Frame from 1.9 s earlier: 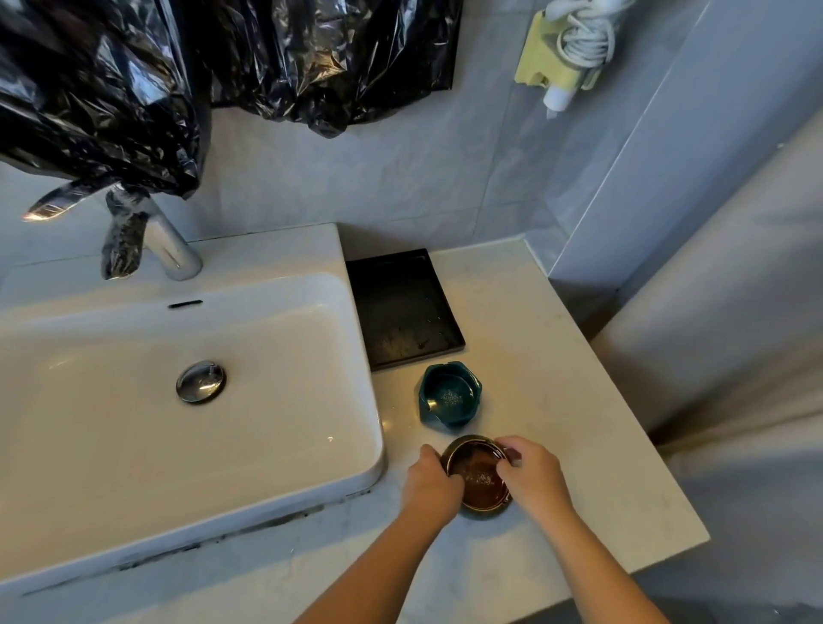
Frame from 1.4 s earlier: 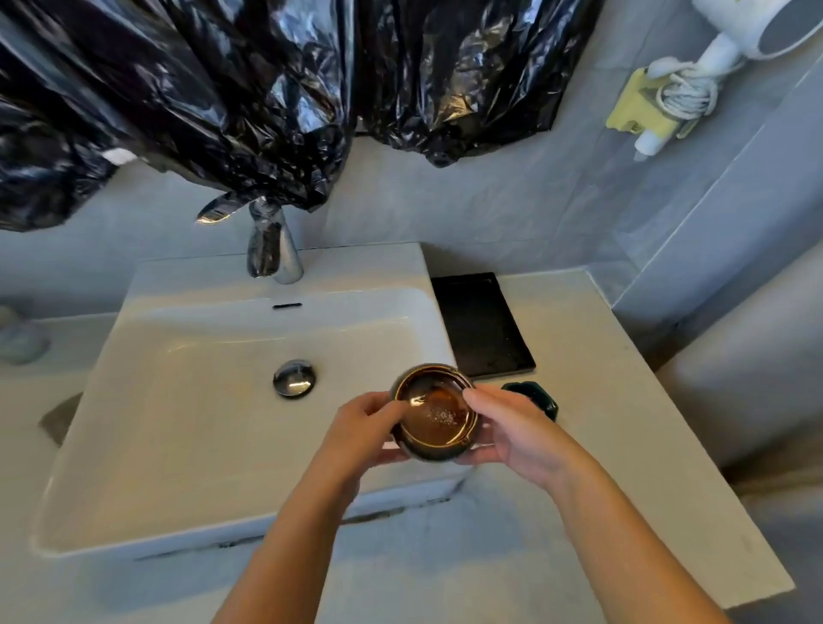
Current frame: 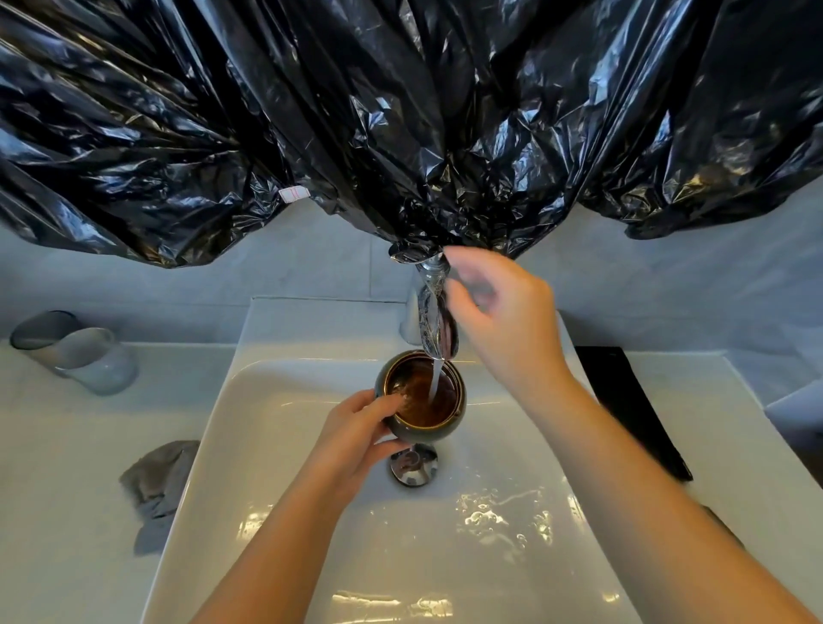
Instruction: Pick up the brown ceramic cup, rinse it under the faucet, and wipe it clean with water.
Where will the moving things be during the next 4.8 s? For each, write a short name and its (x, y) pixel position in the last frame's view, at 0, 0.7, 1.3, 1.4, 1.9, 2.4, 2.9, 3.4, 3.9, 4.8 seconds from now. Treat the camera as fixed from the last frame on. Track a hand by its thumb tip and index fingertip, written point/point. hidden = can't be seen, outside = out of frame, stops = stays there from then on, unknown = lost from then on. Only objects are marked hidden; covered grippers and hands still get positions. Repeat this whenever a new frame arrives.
brown ceramic cup: (422, 395) (418, 424) (470, 395) (471, 390) (439, 409) (419, 410) (432, 403) (429, 415) (436, 419) (436, 424)
left hand: (399, 402)/(403, 399) (374, 417)/(387, 419) (370, 424)/(380, 418) (371, 428)/(381, 420) (366, 437)/(374, 416) (397, 460)/(412, 449) (408, 455)/(422, 441) (396, 465)/(420, 452) (443, 457)/(429, 435) (453, 447)/(431, 451)
right hand: (453, 284)/(446, 257) (443, 415)/(431, 400) (462, 420)/(476, 366) (469, 427)/(476, 372) (459, 410)/(455, 387) (436, 405)/(435, 376) (425, 290)/(422, 250) (423, 246)/(417, 240) (453, 389)/(413, 391) (458, 390)/(418, 393)

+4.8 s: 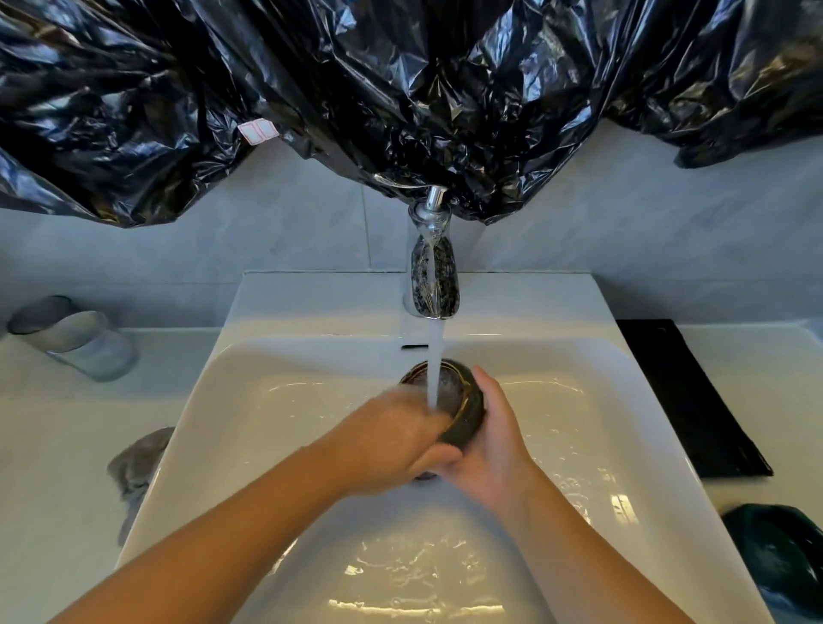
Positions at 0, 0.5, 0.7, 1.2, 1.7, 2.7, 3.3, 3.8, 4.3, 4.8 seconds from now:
brown ceramic cup: (442, 405) (428, 405) (427, 409) (426, 396) (438, 406) (436, 402) (444, 404) (429, 398) (440, 413) (437, 411)
left hand: (462, 431)/(437, 436) (400, 353)/(442, 383) (400, 361)/(439, 369) (471, 413)/(457, 427) (465, 428)/(449, 435) (384, 438)/(424, 398) (427, 443)/(423, 439) (459, 435)/(437, 432) (403, 458)/(411, 458) (438, 464)/(448, 399)
right hand: (468, 365)/(421, 370) (452, 362)/(412, 371) (457, 368)/(424, 379) (457, 368)/(413, 380) (467, 362)/(417, 375) (458, 368)/(409, 371) (474, 365)/(419, 368) (462, 373)/(407, 378) stops

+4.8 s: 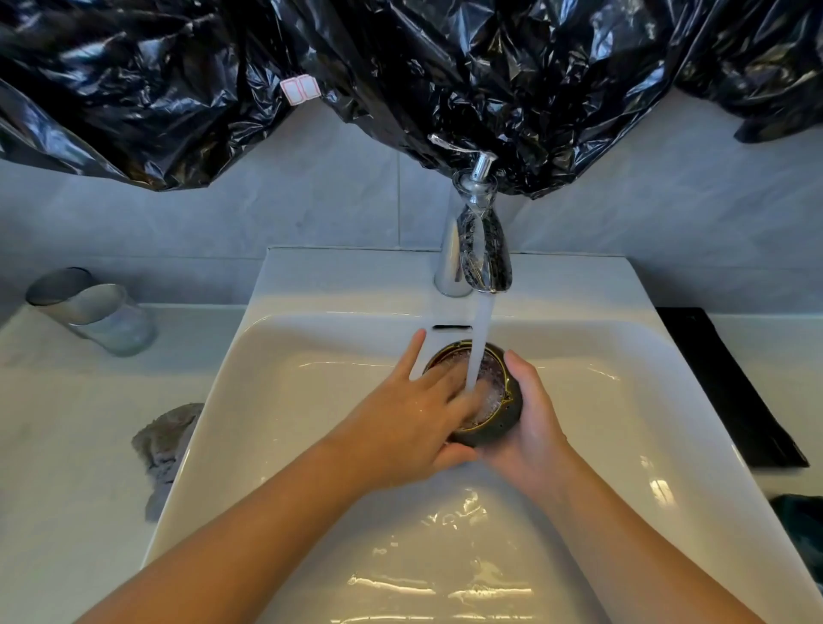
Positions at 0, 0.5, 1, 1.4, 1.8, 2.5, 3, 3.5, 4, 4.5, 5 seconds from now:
brown ceramic cup: (473, 392) (470, 394) (477, 402) (489, 386) (486, 377) (469, 389) (474, 388) (473, 385) (476, 396) (475, 400) (472, 402)
left hand: (475, 446)/(484, 381) (484, 450)/(498, 424) (483, 453)/(506, 418) (514, 437)/(500, 425) (485, 422)/(471, 418) (478, 431)/(451, 416) (463, 340)/(508, 364) (476, 354)/(497, 398) (465, 344)/(506, 375) (460, 341)/(500, 374) (455, 351)/(489, 386)
right hand: (501, 351)/(451, 354) (504, 354)/(446, 365) (503, 355)/(449, 364) (519, 345)/(465, 343) (520, 345)/(460, 347) (496, 349)/(441, 354) (472, 352)/(453, 332) (477, 334)/(460, 357) (477, 335)/(452, 350) (474, 340)/(467, 364) (461, 352)/(450, 366)

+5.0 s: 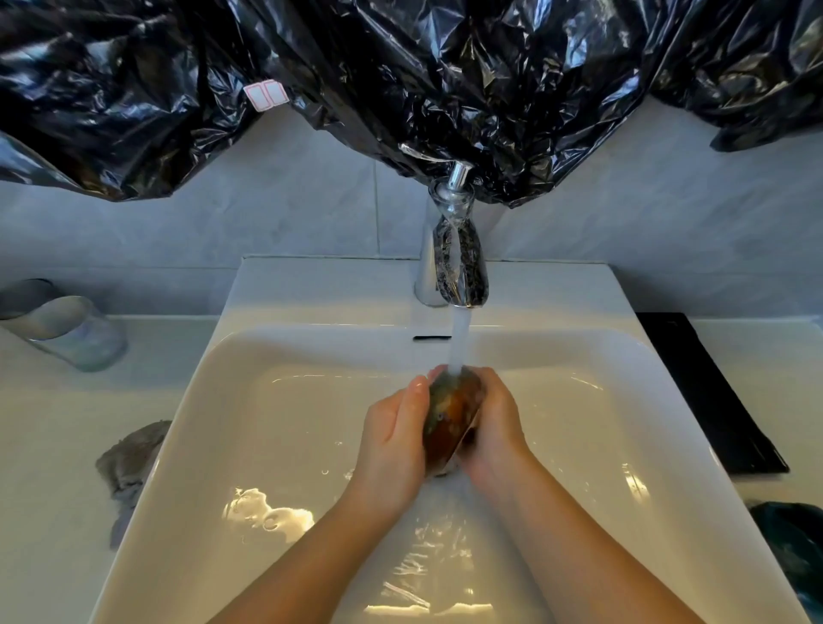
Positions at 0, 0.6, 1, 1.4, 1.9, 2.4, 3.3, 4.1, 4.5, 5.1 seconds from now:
brown ceramic cup: (451, 418) (450, 407) (450, 407) (445, 402) (443, 412) (445, 408) (469, 413) (453, 387) (455, 393) (444, 397)
left hand: (432, 366)/(468, 402) (405, 354)/(438, 410) (405, 351)/(430, 401) (396, 351)/(441, 387) (400, 341)/(443, 383) (419, 352)/(462, 371) (494, 424)/(494, 432) (469, 442)/(468, 428) (492, 443)/(473, 433) (490, 438)/(468, 433)
right hand: (440, 365)/(429, 380) (474, 349)/(456, 361) (470, 358)/(447, 353) (468, 359)/(436, 362) (489, 341)/(471, 353) (467, 343)/(436, 363) (473, 348)/(437, 367) (482, 357)/(426, 362) (484, 357)/(432, 370) (479, 356)/(424, 362)

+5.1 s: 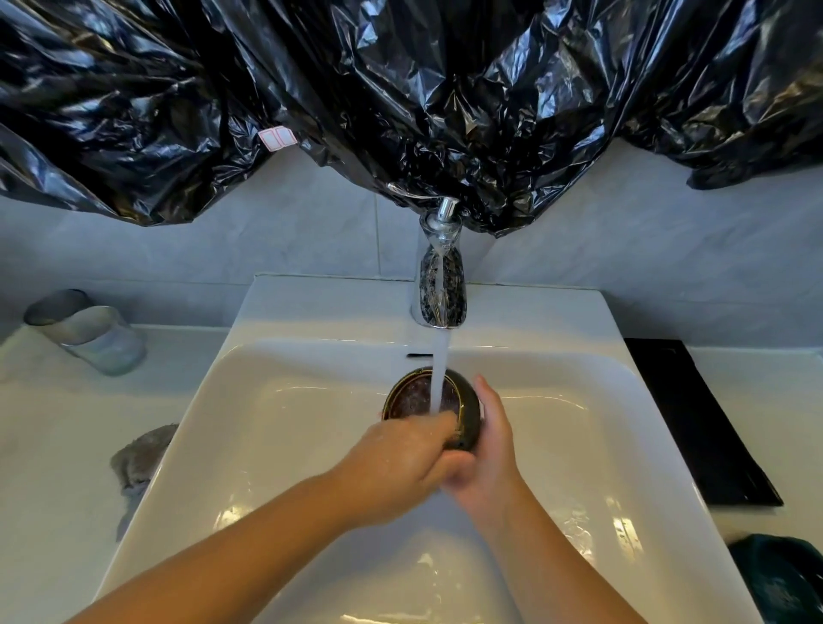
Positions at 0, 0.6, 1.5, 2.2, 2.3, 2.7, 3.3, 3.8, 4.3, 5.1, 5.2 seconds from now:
brown ceramic cup: (432, 412) (431, 412) (432, 418) (428, 422) (430, 425) (436, 420) (420, 397) (432, 409) (446, 425) stops
left hand: (471, 452)/(452, 447) (467, 448)/(441, 451) (474, 450)/(452, 446) (475, 459)/(444, 455) (465, 466)/(430, 453) (421, 366)/(453, 399) (421, 388)/(426, 385) (400, 384)/(405, 386) (372, 374)/(407, 412) (393, 382)/(423, 408) (402, 385)/(431, 409)
right hand: (466, 374)/(416, 378) (471, 378)/(415, 388) (460, 375)/(407, 388) (456, 373)/(409, 383) (466, 374)/(414, 390) (468, 372)/(412, 382) (453, 363)/(409, 372) (454, 375)/(433, 377) (456, 384)/(442, 389) stops

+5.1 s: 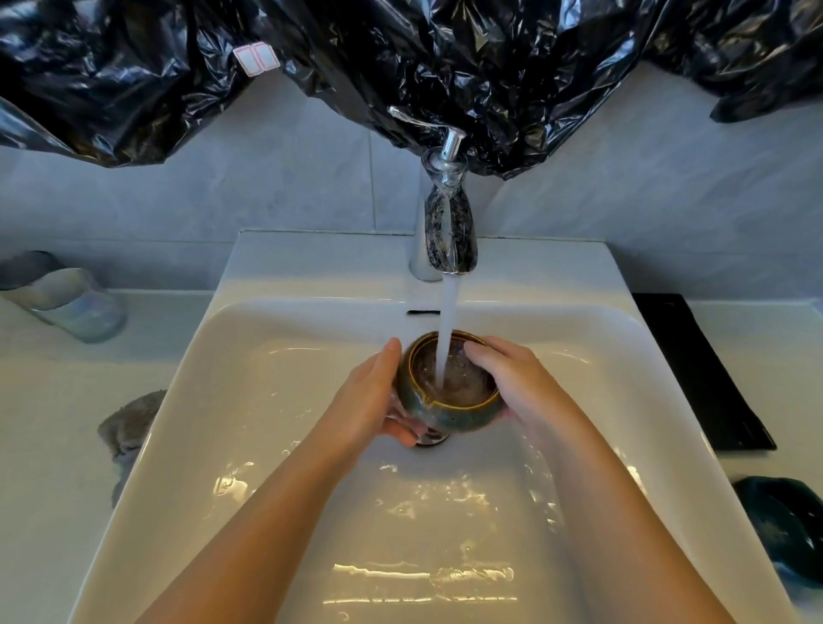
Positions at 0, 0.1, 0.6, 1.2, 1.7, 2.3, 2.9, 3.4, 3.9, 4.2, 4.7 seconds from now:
brown ceramic cup: (450, 381) (444, 380) (444, 385) (439, 390) (434, 369) (419, 359) (422, 360) (388, 389) (376, 399) (414, 376) (451, 393)
chrome faucet lever: (420, 121) (420, 121) (420, 121) (425, 128) (399, 152) stops
gray cloth: (127, 439) (127, 439) (127, 439) (127, 439) (127, 439) (127, 439) (127, 439) (140, 438) (115, 338) (354, 361) (450, 393)
left hand: (395, 339)/(426, 365) (404, 342)/(435, 366) (391, 333)/(419, 352) (409, 206)/(403, 103) (410, 361)/(402, 361) (382, 378)/(396, 333) (391, 357)/(392, 336) (138, 412)/(116, 388) (121, 345)/(124, 311) (316, 381)/(351, 346) (447, 475)/(469, 378)
right hand: (460, 340)/(443, 349) (459, 338)/(446, 344) (458, 326)/(436, 348) (459, 333)/(439, 341) (462, 325)/(440, 330) (446, 379)/(429, 322) (434, 341)/(426, 329) (412, 345)/(399, 358) (394, 348)/(388, 365) (432, 315)/(420, 345) (469, 322)/(447, 359)

